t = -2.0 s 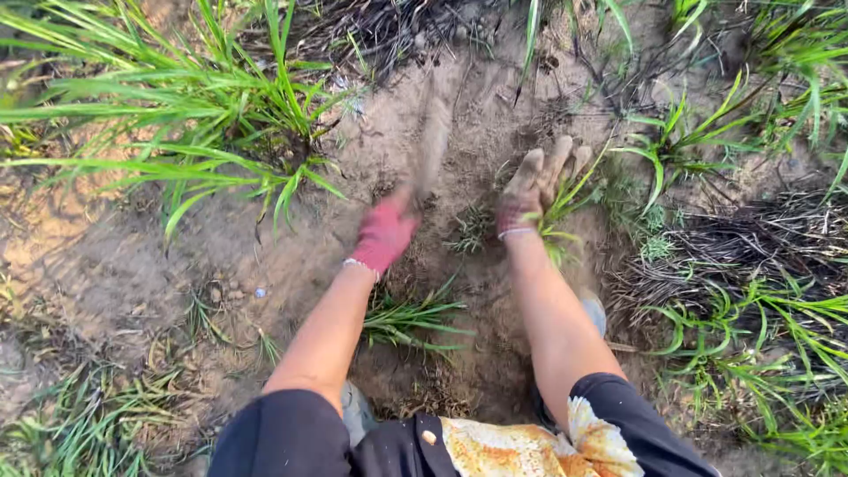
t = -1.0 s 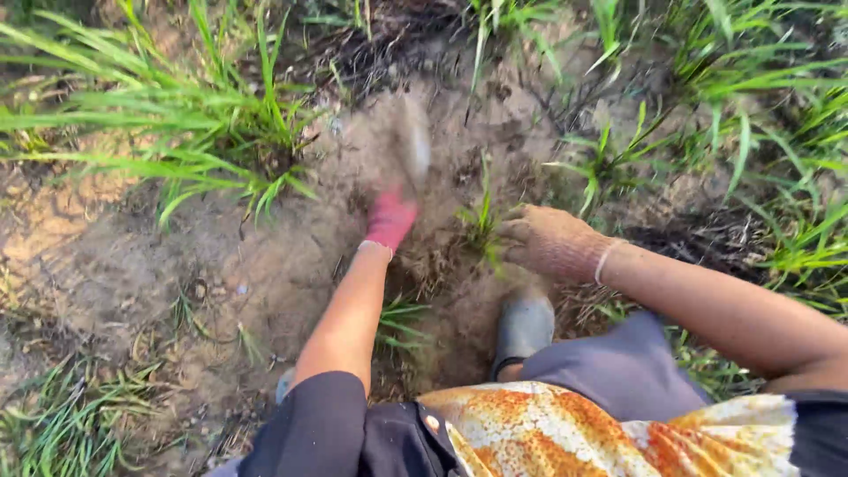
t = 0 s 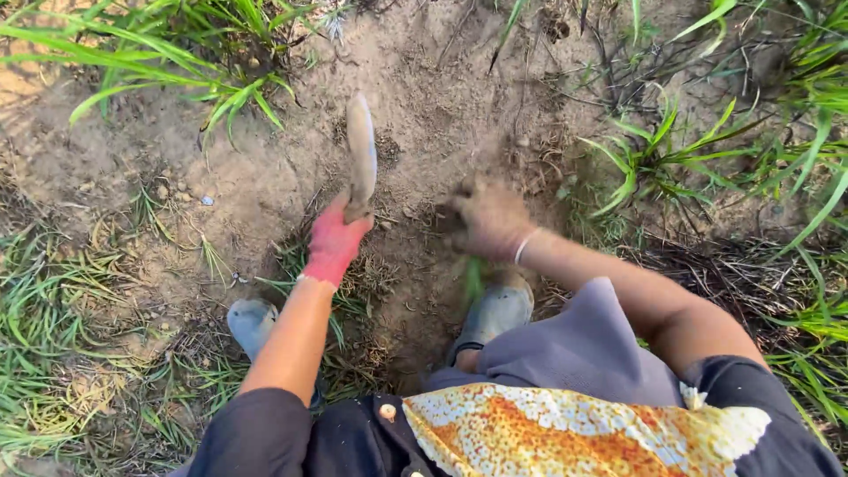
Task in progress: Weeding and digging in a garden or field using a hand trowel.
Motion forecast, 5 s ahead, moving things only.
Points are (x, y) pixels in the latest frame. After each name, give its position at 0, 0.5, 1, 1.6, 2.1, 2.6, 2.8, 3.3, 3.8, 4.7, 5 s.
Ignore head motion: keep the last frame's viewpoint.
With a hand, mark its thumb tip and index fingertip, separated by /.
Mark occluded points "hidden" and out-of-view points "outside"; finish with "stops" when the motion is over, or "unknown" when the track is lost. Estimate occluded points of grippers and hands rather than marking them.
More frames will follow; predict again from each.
metal weeding blade: (360, 152) (448, 216) (468, 202) (471, 227) (440, 151) (457, 223) (441, 228) (405, 169) (534, 148) (714, 227) (758, 223)
left hand: (373, 220)/(361, 188) (422, 233)/(424, 200) (423, 242)/(429, 209) (419, 264)/(437, 234) (420, 222)/(415, 185) (406, 264)/(419, 236) (377, 273)/(396, 244) (382, 240)/(379, 203) (494, 242)/(496, 197) (443, 188)/(438, 150) (455, 174)/(448, 133)
right hand: (457, 240)/(453, 200) (499, 256)/(488, 233) (510, 266)/(502, 232) (527, 266)/(510, 245) (553, 270)/(540, 250) (547, 234)/(541, 221) (549, 242)/(539, 227) (505, 214)/(499, 212) (515, 187)/(494, 198) (648, 249)/(672, 233) (685, 247)/(722, 238)

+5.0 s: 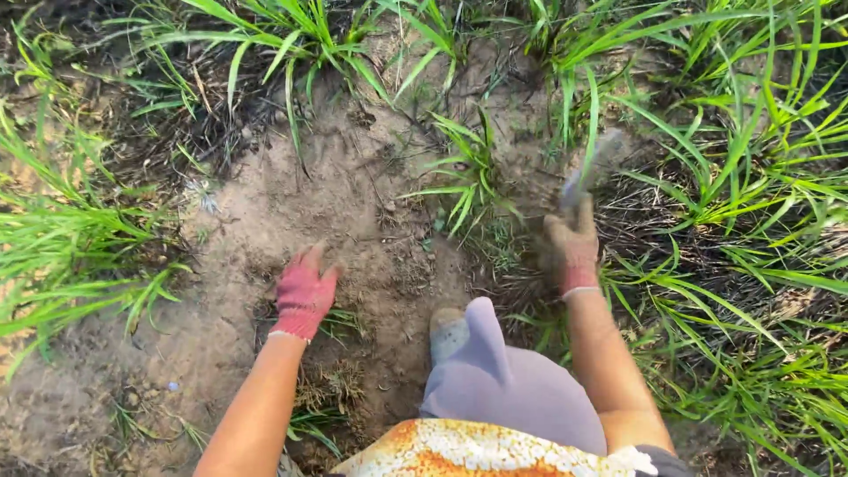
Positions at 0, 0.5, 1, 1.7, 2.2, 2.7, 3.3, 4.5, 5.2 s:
metal weeding blade: (587, 172) (465, 232) (479, 187) (451, 192) (463, 165) (426, 207) (393, 215) (463, 120) (398, 149)
spiky broad-bladed weed: (474, 175) (434, 181) (374, 199) (374, 199) (374, 199) (366, 212) (319, 249) (334, 276) (334, 276)
left hand: (341, 262)/(321, 236) (351, 253)/(332, 230) (332, 258)/(313, 246) (331, 258)/(309, 243) (330, 256)/(311, 246) (312, 257)/(291, 251) (284, 269)/(265, 262) (296, 265)/(276, 262) (305, 257)/(285, 254)
right hand: (548, 219)/(578, 195) (500, 282)/(490, 242) (497, 239)/(492, 217) (483, 241)/(469, 204) (473, 223)/(476, 188) (453, 259)/(445, 221) (431, 267)/(415, 231) (458, 174)/(459, 137) (430, 195)/(420, 158)

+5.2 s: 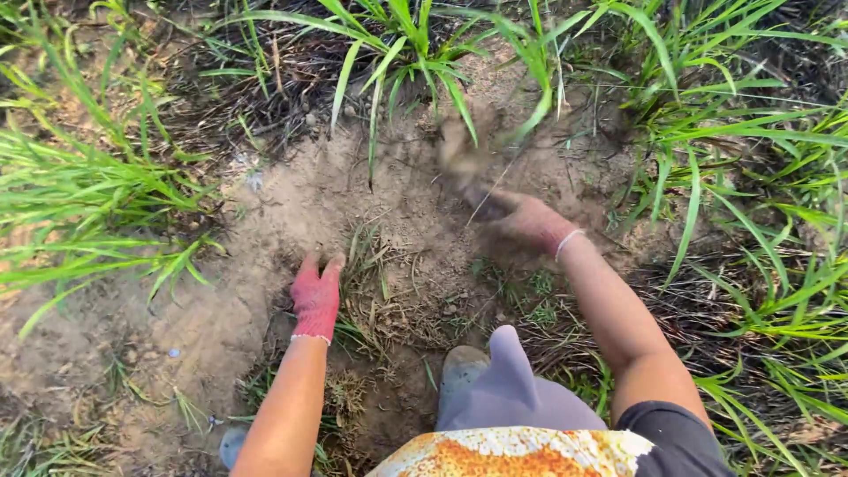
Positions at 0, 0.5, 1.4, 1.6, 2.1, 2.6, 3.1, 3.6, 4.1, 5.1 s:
metal weeding blade: (464, 175) (468, 202) (560, 268) (517, 297) (509, 285) (461, 269) (417, 248) (458, 243) (509, 292) (554, 264)
left hand: (339, 258)/(318, 248) (348, 250)/(330, 238) (371, 258)/(352, 236) (371, 261)/(356, 244) (375, 257)/(359, 238) (435, 296)/(418, 270) (392, 294)/(389, 263) (429, 307)/(433, 259) (459, 321)/(476, 286) (499, 290)/(516, 262)
right hand: (486, 231)/(484, 189) (494, 263)/(494, 227) (541, 336)/(548, 301) (542, 348)/(540, 310) (525, 330)/(522, 301) (468, 327)/(470, 288) (483, 301)/(480, 273) (533, 305)/(527, 272) (557, 324)/(551, 313) (613, 323)/(617, 314)

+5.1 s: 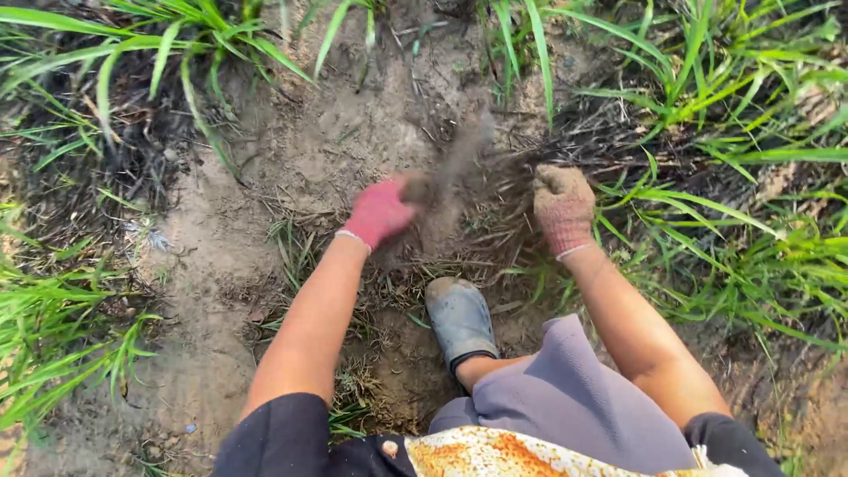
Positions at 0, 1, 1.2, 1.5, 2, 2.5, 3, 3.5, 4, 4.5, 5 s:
metal weeding blade: (457, 159) (434, 211) (395, 193) (338, 179) (347, 188) (356, 184) (278, 275) (200, 365) (125, 453) (181, 435) (162, 380)
bundle of dry stalks: (590, 148) (590, 148) (590, 148) (501, 190) (536, 219) (419, 254) (400, 251) (285, 307) (250, 422) (250, 423) (223, 439)
left hand: (422, 210)/(426, 176) (395, 261)/(404, 229) (373, 257)/(363, 221) (338, 251)/(315, 218) (345, 257)/(326, 223) (347, 254)/(326, 223) (312, 292)/(307, 266) (277, 358)/(249, 340) (188, 466)/(170, 469) (242, 428)/(219, 436) (238, 377)/(209, 373)
right hand: (540, 183)/(539, 173) (527, 249)/(498, 194) (522, 216)/(517, 200) (430, 205)/(420, 195) (571, 163)/(627, 133) (414, 215)/(418, 202) (433, 263)/(426, 231) (346, 286)/(284, 271) (258, 403)/(214, 404) (315, 413)/(262, 399) (240, 384)/(217, 339)

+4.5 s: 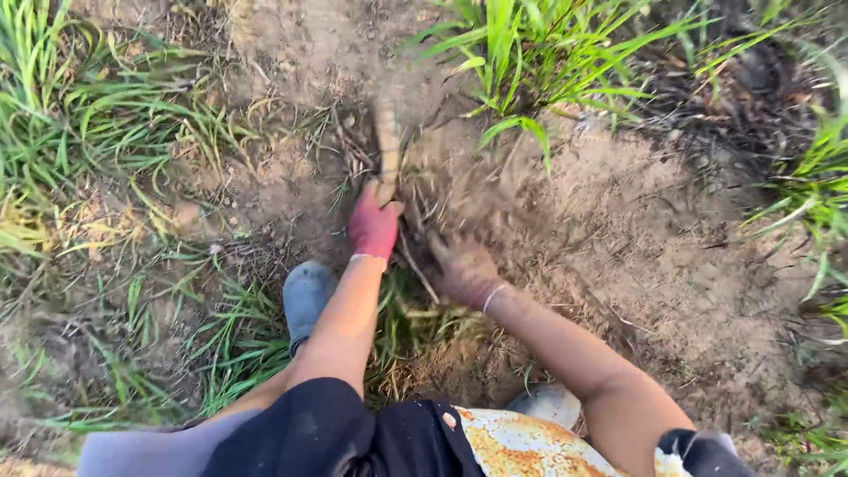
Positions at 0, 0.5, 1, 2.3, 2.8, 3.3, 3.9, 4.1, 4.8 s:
metal weeding blade: (387, 143) (448, 120) (405, 91) (496, 153) (447, 95) (513, 165) (463, 103) (445, 81) (472, 95)
bundle of dry stalks: (391, 205) (378, 183) stops
small bunch of grass blades: (521, 129) (521, 129) (521, 129) (626, 95) (631, 95) (635, 86) (636, 70) (627, 74) (625, 81)
left hand: (399, 205)/(383, 180) (456, 196)/(451, 163) (435, 140)/(413, 125) (488, 203)/(477, 165) (480, 159)/(450, 131) (487, 201)/(490, 173) (475, 151)/(464, 154) (491, 147)/(467, 120) (487, 148)/(478, 120)
right hand: (449, 292)/(442, 227) (482, 217)/(523, 187) (476, 174)/(498, 152) (541, 131)/(540, 109) (543, 115)/(548, 110) (555, 120)/(548, 100) (566, 130)/(552, 119) (559, 134)/(550, 119) (554, 135)/(562, 79)

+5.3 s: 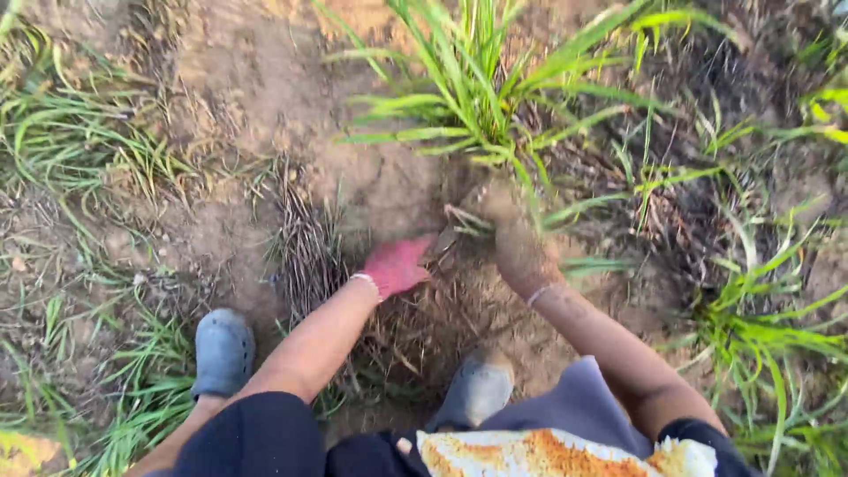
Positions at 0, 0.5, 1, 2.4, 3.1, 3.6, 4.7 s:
metal weeding blade: (448, 238) (410, 176) (399, 189) (437, 255) (435, 214) (310, 115) (407, 88)
small bunch of grass blades: (546, 232) (553, 270) (552, 285) (559, 283) (530, 309) (516, 309) (516, 309)
large clump of long grass: (488, 95) (488, 95) (488, 95) (488, 95) (488, 95) (545, 90) (566, 119)
left hand: (415, 264)/(433, 237) (418, 249)/(413, 218) (412, 254)/(412, 230) (381, 288)/(408, 265) (408, 276)/(427, 248) (360, 183)/(345, 155) (377, 139)/(378, 116)
right hand: (507, 242)/(505, 213) (517, 286)/(520, 275) (522, 306)/(514, 294) (516, 301)/(511, 285) (486, 293)/(498, 279) (457, 128)/(458, 125) (463, 113)/(469, 123)

